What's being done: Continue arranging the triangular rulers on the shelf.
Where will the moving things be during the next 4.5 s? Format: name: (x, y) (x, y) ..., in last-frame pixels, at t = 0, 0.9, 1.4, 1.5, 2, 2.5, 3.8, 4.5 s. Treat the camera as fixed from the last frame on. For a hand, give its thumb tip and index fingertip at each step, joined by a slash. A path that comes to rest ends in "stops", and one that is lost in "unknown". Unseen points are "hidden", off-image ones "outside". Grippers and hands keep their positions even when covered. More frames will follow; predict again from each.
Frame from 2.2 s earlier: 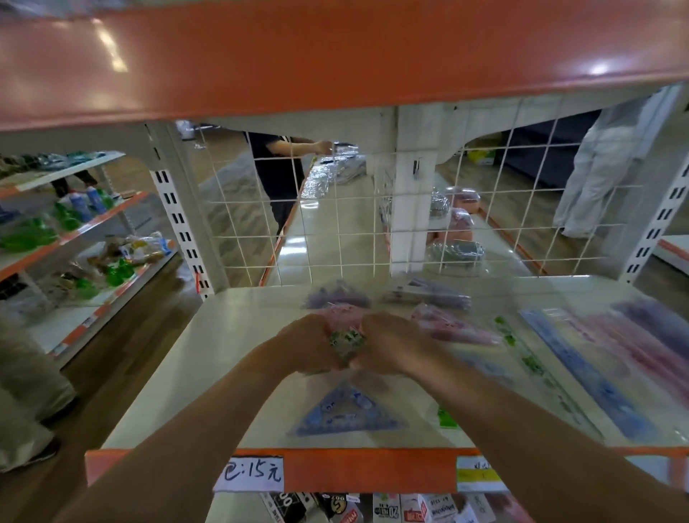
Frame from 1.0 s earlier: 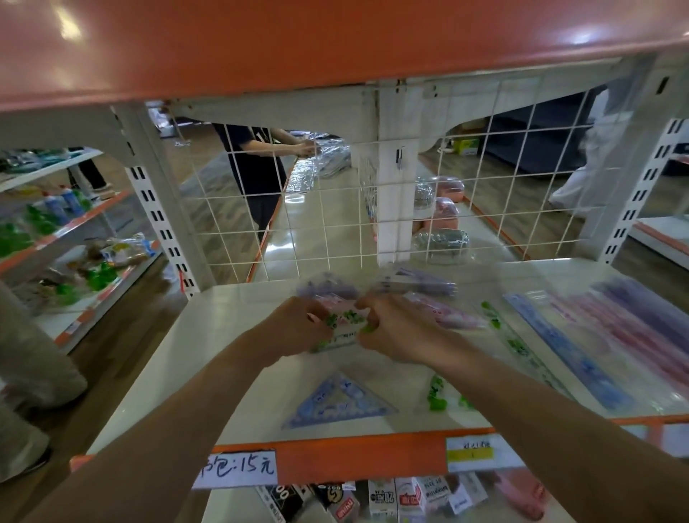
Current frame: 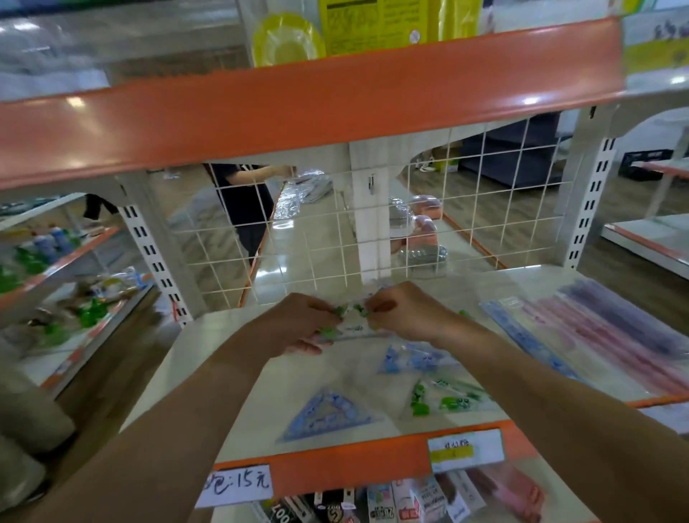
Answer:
green patterned triangular ruler pack: (353, 322) (321, 363) (320, 373) (321, 372) (320, 373) (319, 374) (313, 374) (313, 374)
left hand: (342, 323)/(340, 316) (309, 358)/(304, 358) (305, 379)/(299, 355) (306, 377)/(301, 354) (306, 377)/(304, 357) (307, 383)/(310, 354) (314, 348)/(304, 337) (315, 350)/(307, 343)
right hand: (368, 317)/(361, 308) (351, 350)/(337, 351) (343, 379)/(343, 355) (343, 377)/(342, 359) (346, 369)/(347, 363) (341, 373)/(333, 356) (328, 349)/(330, 329) (330, 346)/(334, 321)

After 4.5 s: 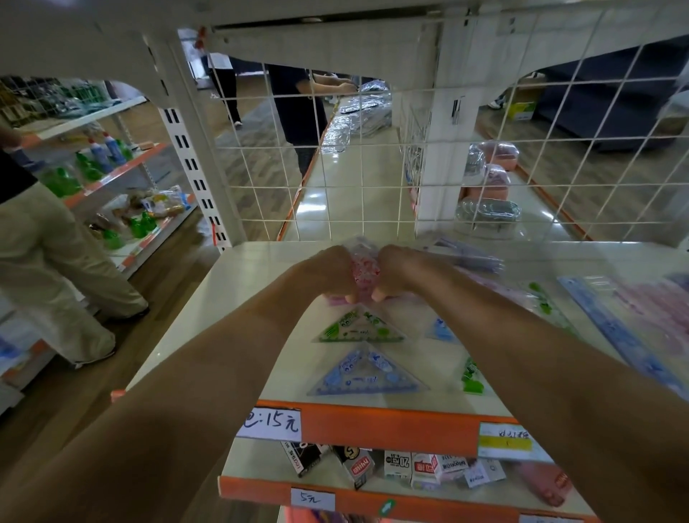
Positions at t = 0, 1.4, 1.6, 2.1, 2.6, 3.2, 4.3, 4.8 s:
pink triangular ruler stack: (364, 277) (384, 260) (383, 261) (400, 264) (375, 266) (367, 268) (361, 272) (369, 276)
left hand: (356, 299)/(348, 290) (371, 300)/(365, 278) (362, 302)/(373, 267) (349, 300)/(350, 272) (354, 297)/(353, 267) (356, 265)/(369, 260) (333, 274)/(332, 253) (380, 248)/(372, 264)
right hand: (374, 297)/(380, 271) (410, 254)/(415, 259) (398, 256)/(407, 268) (420, 259)/(432, 263) (399, 259)/(406, 265) (383, 268)/(379, 261) (383, 272)/(389, 282) (371, 264)/(365, 247)

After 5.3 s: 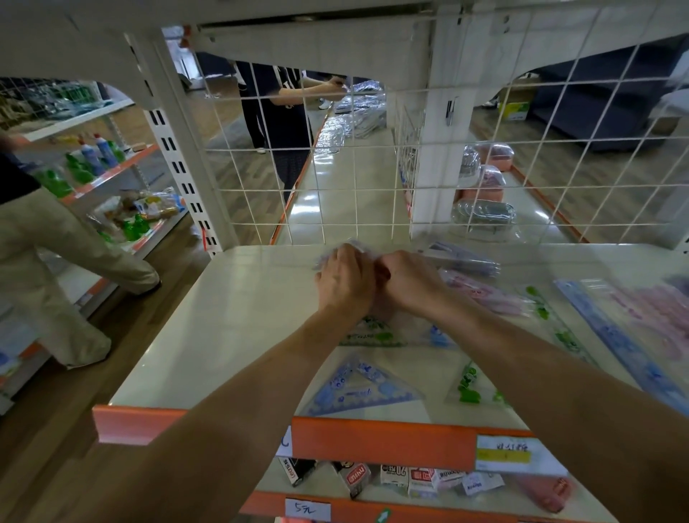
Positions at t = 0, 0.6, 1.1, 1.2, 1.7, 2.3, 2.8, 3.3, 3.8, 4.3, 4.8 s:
green patterned triangular ruler pack: (369, 334) (369, 334) (369, 334) (369, 334) (369, 334) (369, 334) (369, 334) (355, 329) stops
pink triangular ruler stack: (379, 283) (366, 287) (356, 276) (356, 276) (357, 283) stops
left hand: (361, 250)/(359, 262) (360, 247)/(362, 262) (341, 272)/(344, 276) (339, 271)/(342, 276) (347, 279)/(342, 281) (349, 288)/(343, 269) (345, 290)/(342, 265) (343, 339)/(344, 302) (347, 342)/(341, 317) (350, 342)/(346, 318) (345, 344)/(341, 333)
right hand: (372, 271)/(369, 277) (367, 269)/(367, 282) (368, 266)/(372, 280) (369, 265)/(371, 274) (371, 280)/(369, 265) (371, 289)/(363, 269) (377, 288)/(367, 269) (367, 339)/(381, 325) (365, 343)/(375, 321) (367, 347)/(383, 329) (367, 342)/(373, 323)

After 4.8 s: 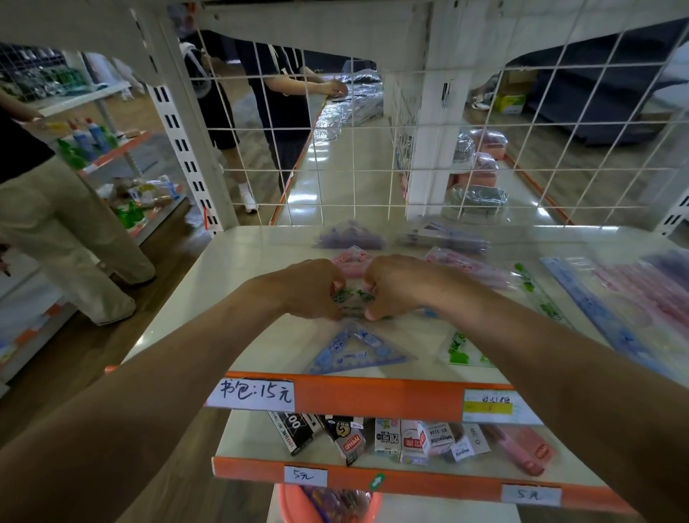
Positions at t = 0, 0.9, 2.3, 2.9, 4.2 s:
left hand: (343, 314)/(339, 303) (347, 360)/(345, 336) (348, 224)/(334, 225) (338, 212)/(339, 209) (345, 224)/(352, 219)
right hand: (364, 311)/(369, 295) (370, 361)/(396, 355) (364, 230)/(370, 222) (364, 234)/(368, 230) (352, 224)/(345, 218)

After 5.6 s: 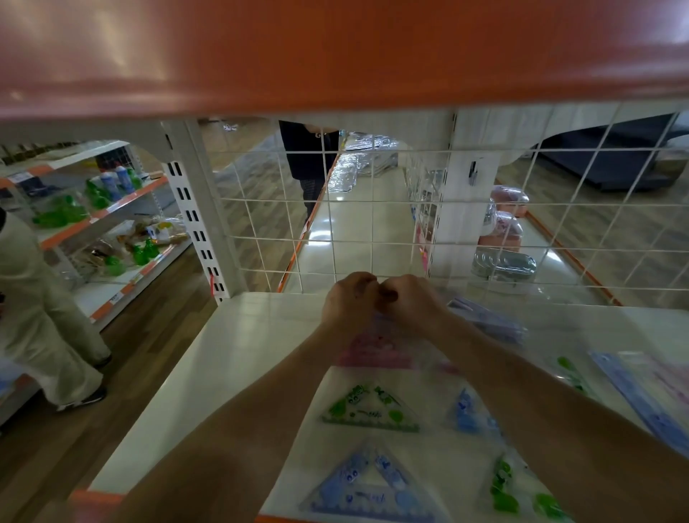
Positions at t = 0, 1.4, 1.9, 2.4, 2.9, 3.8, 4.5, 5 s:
purple triangular ruler stack: (380, 305) (370, 308) (399, 309) stops
elongated purple triangular ruler stack: (487, 320) (487, 320) (487, 320) (489, 321) (487, 313) (496, 308) (496, 306) (505, 290)
left hand: (380, 283)/(381, 285) (353, 309)/(345, 305) (340, 286)/(338, 274) (445, 315)/(430, 289) (460, 300)/(452, 298) (487, 302)/(466, 296) (473, 302)/(456, 293) (471, 289)/(478, 278)
right hand: (379, 298)/(380, 309) (383, 307)/(382, 297) (432, 284)/(423, 273) (492, 320)/(492, 305) (505, 323)/(497, 304) (492, 325)/(497, 309) (493, 319)/(491, 306) (496, 307)/(483, 292)

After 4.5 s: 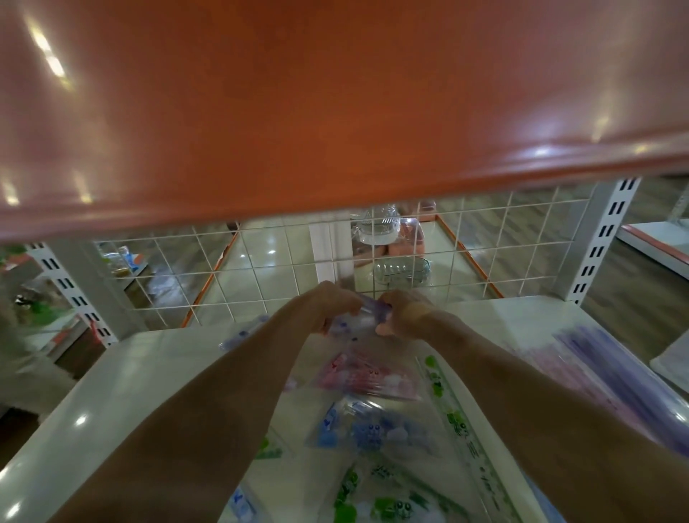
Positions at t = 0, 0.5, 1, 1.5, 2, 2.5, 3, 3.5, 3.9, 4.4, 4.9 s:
elongated purple triangular ruler stack: (364, 317) (367, 301) (345, 299) (334, 303) (347, 303) (359, 299) (366, 319) (367, 330) (363, 322) (354, 305) (356, 312)
left hand: (354, 314)/(345, 306) (349, 302)/(358, 291) (329, 297)/(331, 295) (312, 300)/(318, 297) (331, 301)/(335, 296) (352, 298)/(351, 276) (354, 291)/(354, 290) (349, 294)/(353, 292) (364, 298)/(361, 306) (353, 314)/(342, 301) (348, 314)/(351, 306)
right hand: (378, 327)/(379, 314) (377, 315)/(370, 301) (374, 306)/(380, 304) (371, 315)/(382, 310) (412, 299)/(411, 295) (357, 297)/(365, 301) (363, 318)/(353, 309) (370, 324)/(360, 321) (384, 323)/(365, 319) (361, 314)/(369, 298) (385, 312)/(370, 304)

